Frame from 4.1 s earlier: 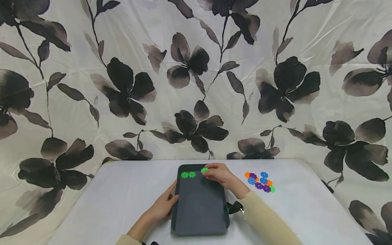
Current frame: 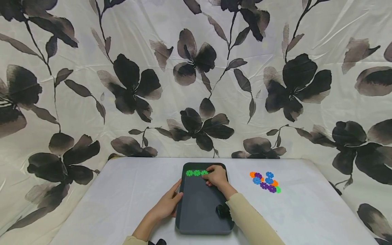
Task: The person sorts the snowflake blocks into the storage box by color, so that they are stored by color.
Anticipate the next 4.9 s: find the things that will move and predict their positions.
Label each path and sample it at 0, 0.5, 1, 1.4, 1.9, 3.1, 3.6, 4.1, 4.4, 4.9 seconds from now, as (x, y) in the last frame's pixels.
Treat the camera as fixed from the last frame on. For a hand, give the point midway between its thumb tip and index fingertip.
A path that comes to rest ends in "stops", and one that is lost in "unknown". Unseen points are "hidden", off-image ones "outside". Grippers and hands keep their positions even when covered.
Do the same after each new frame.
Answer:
green snowflake block: (278, 190) (278, 190) (278, 190) (278, 190) (278, 190) (279, 188) (279, 188) (274, 185) (266, 182) (251, 179)
right hand: (198, 173) (198, 171) (216, 165) (242, 167) (268, 178) (270, 187) (269, 187) (266, 184) (260, 179) (245, 175)

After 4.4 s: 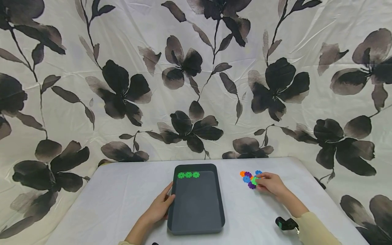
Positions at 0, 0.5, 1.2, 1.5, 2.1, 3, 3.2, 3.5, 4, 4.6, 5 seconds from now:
green snowflake block: (255, 180) (240, 178) (220, 172) (212, 170) (202, 170) (199, 173) (200, 173) (201, 174) stops
right hand: (249, 177) (235, 175) (215, 170) (208, 167) (198, 166) (194, 172) (195, 172) (196, 173) stops

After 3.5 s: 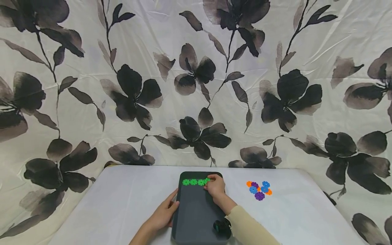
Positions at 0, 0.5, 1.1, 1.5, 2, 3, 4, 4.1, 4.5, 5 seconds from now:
right hand: (202, 179) (203, 181) (204, 182) (204, 182) (204, 182) (201, 180) (200, 179) (200, 177) (207, 171) (228, 176)

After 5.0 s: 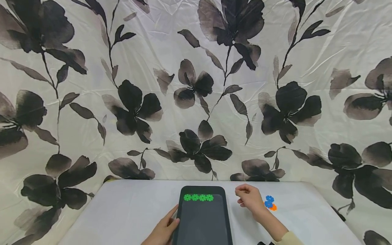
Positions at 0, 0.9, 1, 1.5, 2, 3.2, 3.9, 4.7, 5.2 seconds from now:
purple snowflake block: (264, 211) (264, 211) (264, 211) (264, 211) (262, 208) (257, 204) (231, 189) (207, 195) (196, 196)
right hand: (230, 189) (261, 201) (263, 202) (262, 205) (257, 206) (251, 202) (226, 186) (202, 191) (191, 194)

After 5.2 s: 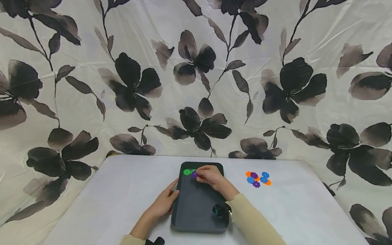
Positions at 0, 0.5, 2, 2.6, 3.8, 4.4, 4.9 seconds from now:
purple snowflake block: (195, 174) (190, 176) (186, 179) stops
right hand: (190, 171) (186, 172) (182, 176) (183, 176) (183, 176) (187, 171) (207, 161)

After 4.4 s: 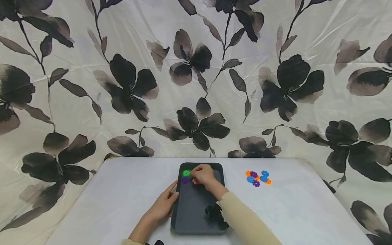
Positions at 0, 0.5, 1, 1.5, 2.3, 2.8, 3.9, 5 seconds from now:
purple snowflake block: (254, 174) (254, 174) (254, 174) (254, 174) (254, 173) (255, 167) (249, 166) (224, 162)
right hand: (185, 172) (206, 161) (238, 161) (252, 169) (248, 173) (250, 168) (243, 163) (219, 160)

